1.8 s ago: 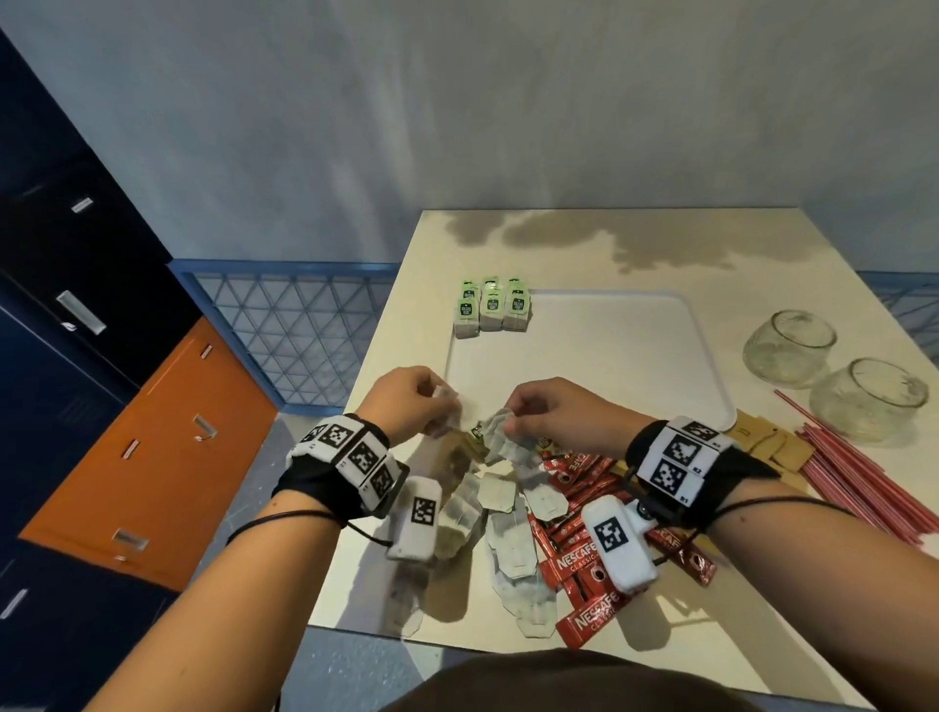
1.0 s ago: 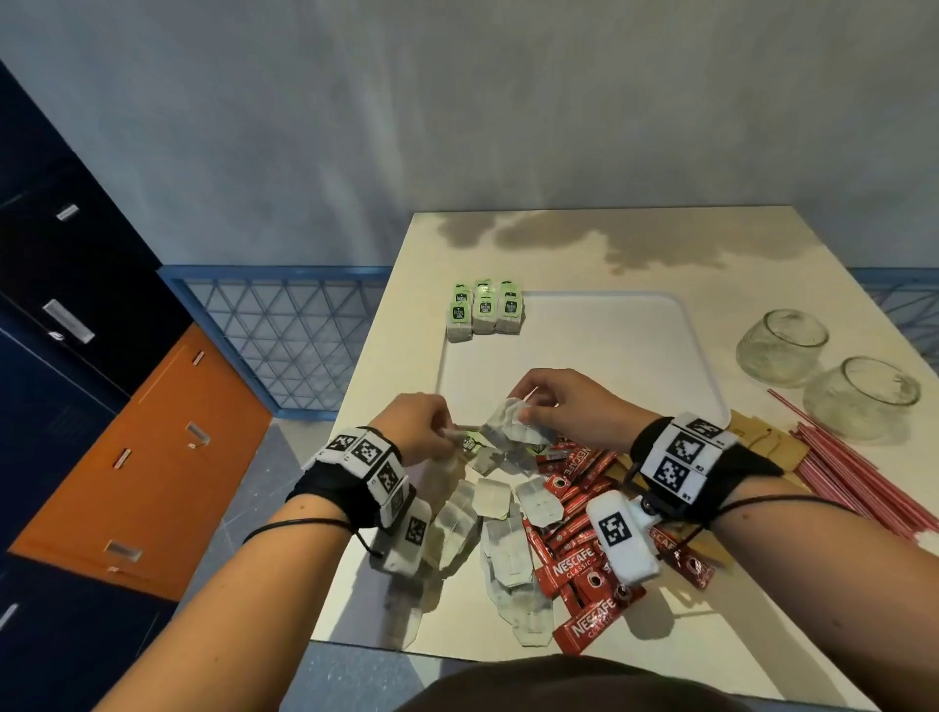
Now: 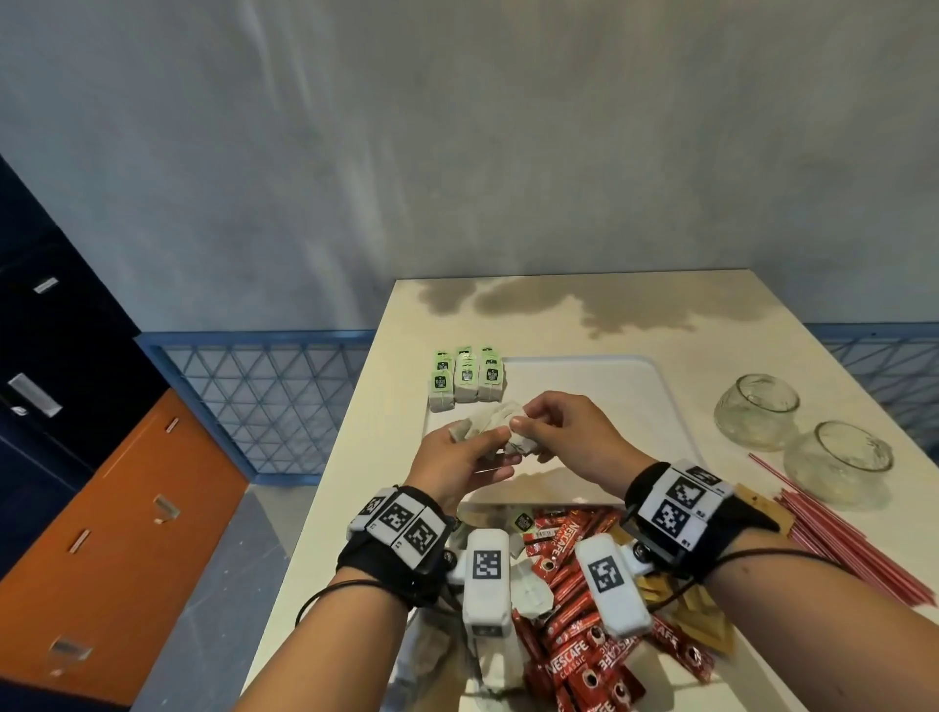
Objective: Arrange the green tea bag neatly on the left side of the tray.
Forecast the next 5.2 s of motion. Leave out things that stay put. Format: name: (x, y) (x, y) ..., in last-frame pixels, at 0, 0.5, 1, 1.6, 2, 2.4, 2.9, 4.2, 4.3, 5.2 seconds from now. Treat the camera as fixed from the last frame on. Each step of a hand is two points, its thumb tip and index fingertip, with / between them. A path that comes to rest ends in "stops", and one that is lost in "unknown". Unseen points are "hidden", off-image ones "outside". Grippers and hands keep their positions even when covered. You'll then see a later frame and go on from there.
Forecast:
green-tagged tea bag: (514, 430) (509, 415) (500, 410) (472, 414) (467, 392) (461, 386) (460, 376) stops
green-tagged tea bag: hidden hidden hidden (448, 399) (406, 390) (433, 410) (487, 394) stops
green-tagged tea bag: hidden hidden hidden hidden hidden hidden (450, 383) (434, 395) (436, 393) (470, 387)
left hand: (508, 433)/(508, 431) (497, 409)/(504, 399) (488, 406)/(494, 401) (455, 400)/(461, 404) (411, 389)/(414, 394) (427, 394)/(422, 399) (474, 382)/(474, 384) (430, 407)/(441, 409) (435, 404)/(445, 407) (481, 385)/(481, 376)
right hand: (512, 420)/(519, 421) (514, 396)/(505, 383) (502, 391)/(506, 402) (476, 405)/(483, 410) (469, 386)/(474, 386) (462, 370)/(469, 365) (488, 373)/(498, 385) (495, 378)/(502, 381) (492, 369)/(503, 366) (480, 375)/(480, 389)

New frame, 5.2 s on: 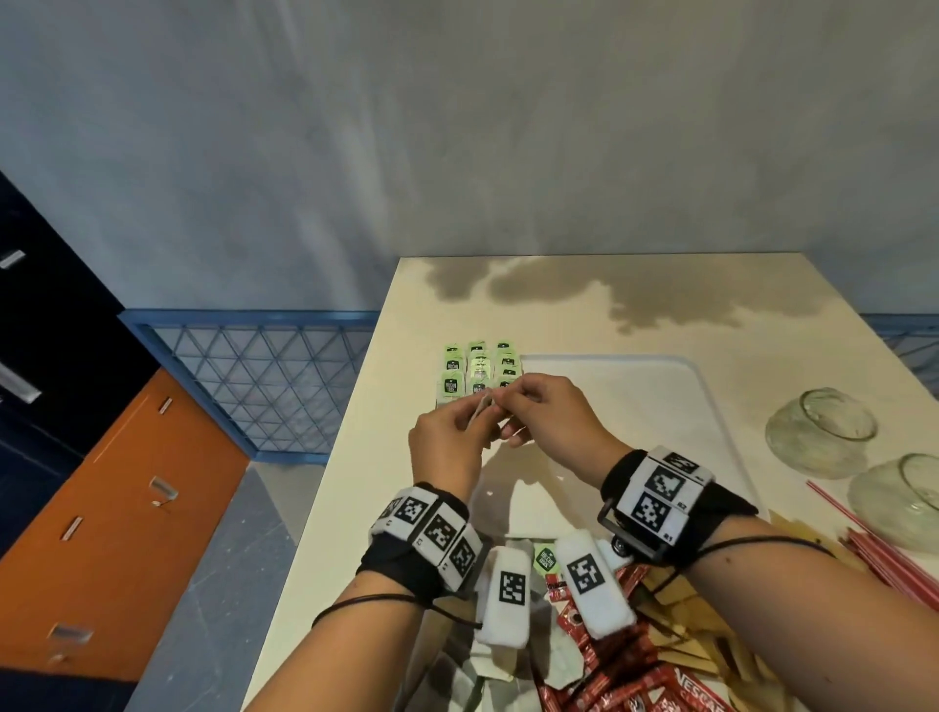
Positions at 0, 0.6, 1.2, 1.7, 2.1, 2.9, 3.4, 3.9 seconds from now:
green-tagged tea bag: (487, 407) (485, 439) (450, 409) (450, 401) (450, 395) (454, 403) stops
green-tagged tea bag: hidden (426, 405) (409, 411) (470, 384) (485, 410) stops
left hand: (501, 404)/(500, 391) (417, 395)/(434, 392) (396, 397)/(399, 390) (469, 390)/(459, 375) (476, 411)/(484, 411) (447, 426)/(449, 399) (440, 573)/(438, 549) (463, 699)/(485, 613)
right hand: (499, 391)/(499, 407) (493, 425)/(494, 433) (457, 390)/(458, 392) (474, 377)/(482, 383) (494, 394)/(493, 393) (487, 389)/(491, 393) (492, 544)/(487, 531) (495, 604)/(494, 582)

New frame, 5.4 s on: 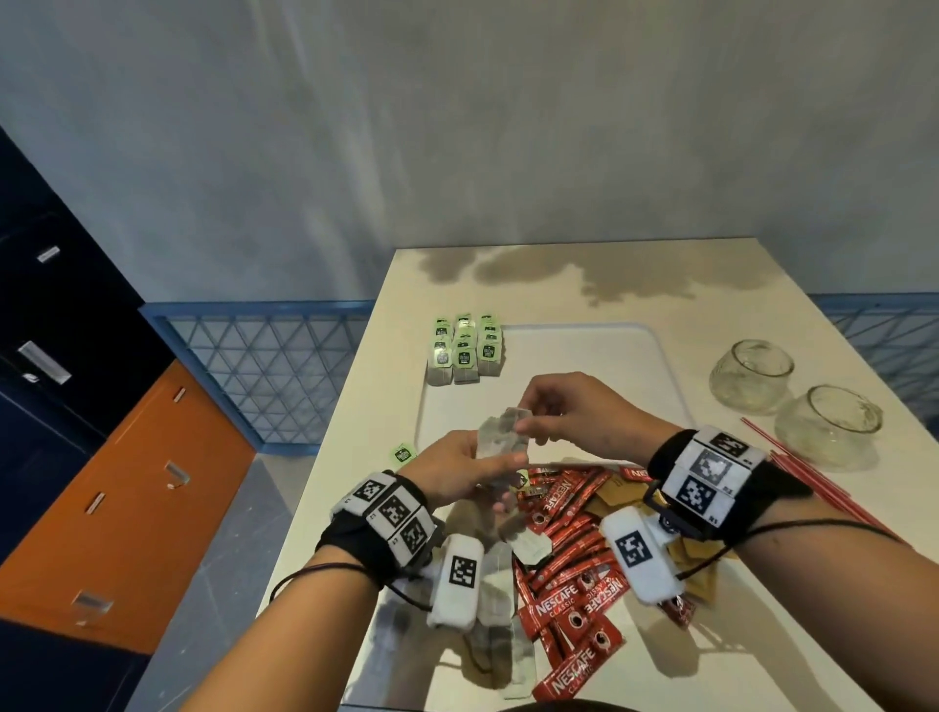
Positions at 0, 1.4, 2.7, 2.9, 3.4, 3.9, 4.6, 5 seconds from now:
green-tagged tea bag: (503, 433) (509, 394) (491, 364) (487, 358) stops
green-tagged tea bag: hidden (487, 372) (436, 359) (457, 356) (475, 367) (472, 387) (440, 372) (437, 366)
green-tagged tea bag: hidden hidden (408, 356) (426, 353) (432, 363) (438, 373) (398, 383) (427, 358)
green-tagged tea bag: hidden hidden hidden hidden hidden hidden (381, 374) (402, 364)
left hand: (526, 460)/(520, 469) (495, 374)/(501, 389) (429, 359)/(432, 364) (450, 357)/(451, 365) (501, 364)/(494, 375) (461, 384)/(463, 396) (392, 387)/(401, 382) (425, 365)/(427, 366)
right hand: (515, 427)/(521, 422) (509, 372)/(518, 377) (494, 349)/(504, 349) (481, 331)/(486, 339) (486, 342)/(497, 355) (477, 369)/(479, 376) (444, 354)/(444, 359) (439, 341)/(441, 346)

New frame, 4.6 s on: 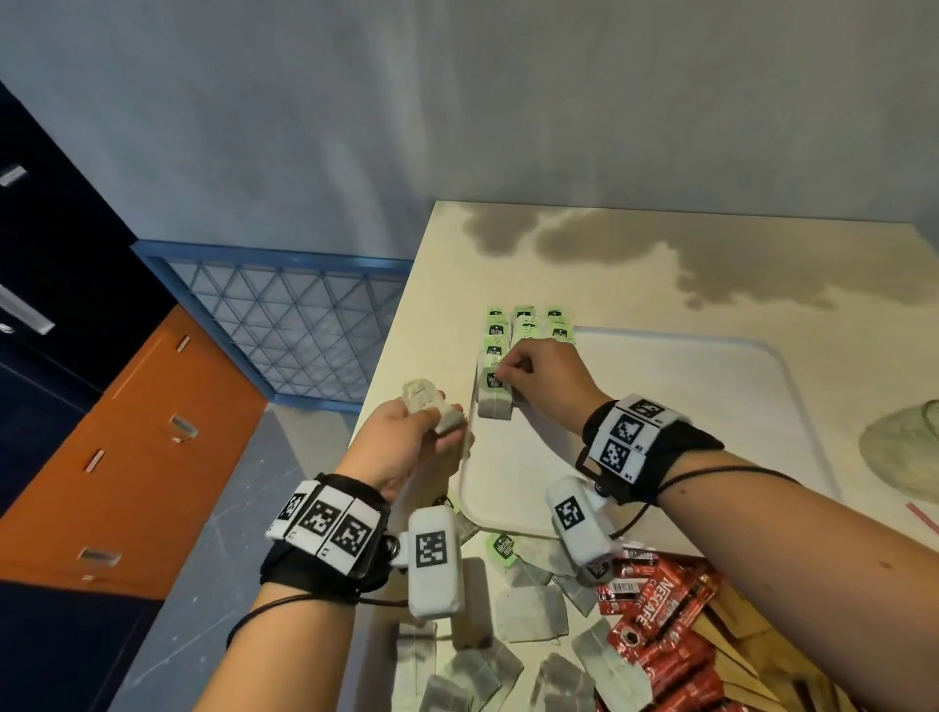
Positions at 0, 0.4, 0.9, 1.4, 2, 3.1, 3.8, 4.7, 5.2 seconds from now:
green-tagged tea bag: (443, 414) (489, 394) (574, 436) (554, 441) (527, 393) (522, 386) stops
green-tagged tea bag: (420, 395) (451, 394) (537, 426) (520, 422) (451, 397) (567, 417) (560, 411) (553, 387) (553, 387)
left hand: (433, 413)/(445, 407) (485, 401)/(485, 398) (583, 432)/(585, 426) (548, 439)/(543, 450) (458, 395)/(474, 402) (576, 414)/(579, 410) (485, 430)/(482, 390) (494, 565)/(500, 520) (486, 689)/(516, 622)
right hand: (502, 369)/(501, 377) (507, 370)/(507, 373) (573, 416)/(586, 429) (574, 426)/(571, 421) (551, 377)/(545, 384) (577, 412)/(581, 416) (574, 399)/(582, 408) (565, 518)/(568, 502) (578, 586)/(581, 571)

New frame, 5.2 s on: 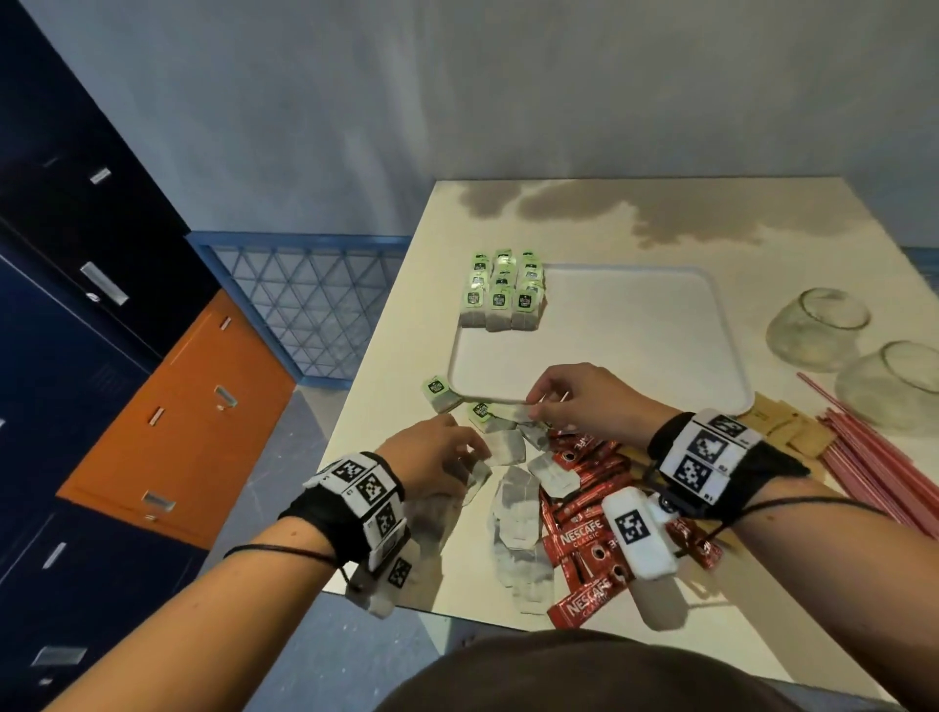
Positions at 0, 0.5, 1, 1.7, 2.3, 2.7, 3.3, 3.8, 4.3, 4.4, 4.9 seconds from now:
green-tagged tea bag: (531, 418) (512, 418) (509, 420) (533, 405) (523, 348) (485, 353) (477, 314) (474, 305) stops
green-tagged tea bag: hidden hidden hidden hidden (466, 341) (429, 321) (444, 312) (501, 315) (511, 321) (514, 322) (514, 336)
green-tagged tea bag: hidden hidden hidden hidden (447, 334) (410, 306) (424, 300) hidden hidden hidden (442, 301)
left hand: (464, 491)/(488, 453) (494, 414)/(477, 392) (452, 511)/(449, 477) (521, 372)/(522, 401) (460, 336)/(466, 342) (422, 298)/(427, 304) (431, 305)/(441, 299) (476, 287)/(478, 288) (507, 301)/(513, 310) (505, 307)/(511, 312) (441, 300)/(453, 317)
right hand: (526, 409)/(530, 404) (509, 432)/(508, 398) (525, 408)/(529, 412) (528, 383)/(530, 386) (534, 344)/(535, 338) (489, 334)/(497, 343) (476, 287)/(483, 290) (509, 292)/(519, 302) (515, 293)/(520, 289) (514, 296)/(518, 294) (519, 317)/(521, 319)

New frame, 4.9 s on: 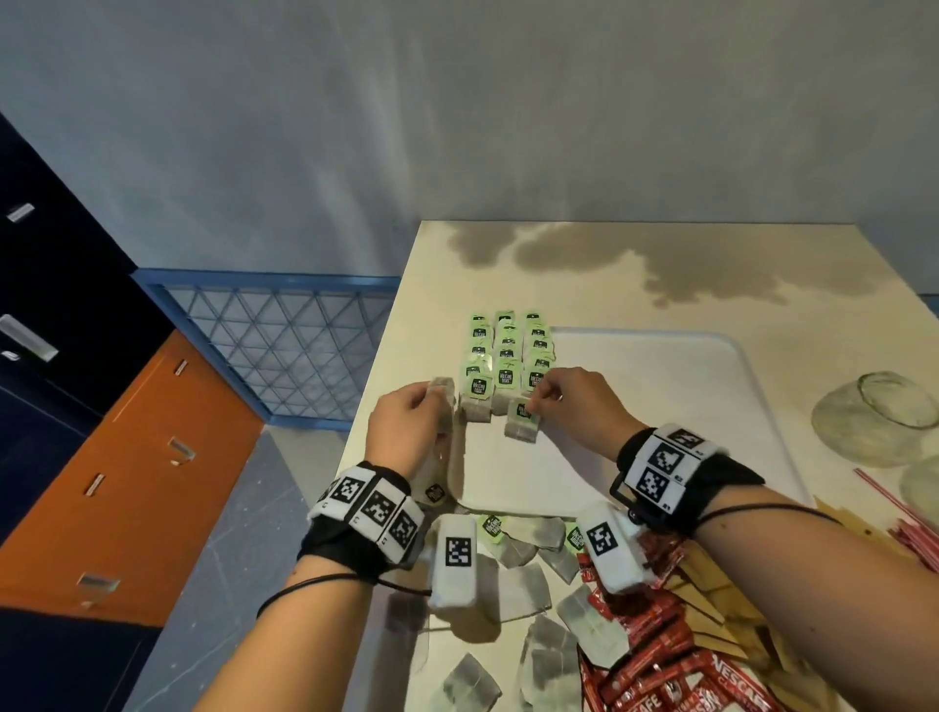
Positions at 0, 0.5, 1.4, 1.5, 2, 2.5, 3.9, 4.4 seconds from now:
green-tagged tea bag: (522, 418) (507, 401) (503, 385) stops
green-tagged tea bag: (442, 393) (440, 400) (539, 399) (541, 411) (538, 397) stops
bunch of pale tea bags: hidden hidden hidden hidden hidden (541, 535) (566, 587) (579, 589)
left hand: (440, 392)/(455, 414) (434, 395)/(437, 380) (531, 396)/(530, 396) (534, 410)/(532, 404) (509, 419)/(510, 396) (497, 439)/(500, 411) (488, 649)/(477, 623) (570, 581)/(545, 574)
right hand: (530, 404)/(534, 408) (510, 381)/(517, 375) (545, 390)/(553, 383) (545, 409)/(555, 411) (545, 395)/(552, 394) (532, 421)/(556, 376) (598, 589)/(609, 615) (597, 592)/(583, 578)

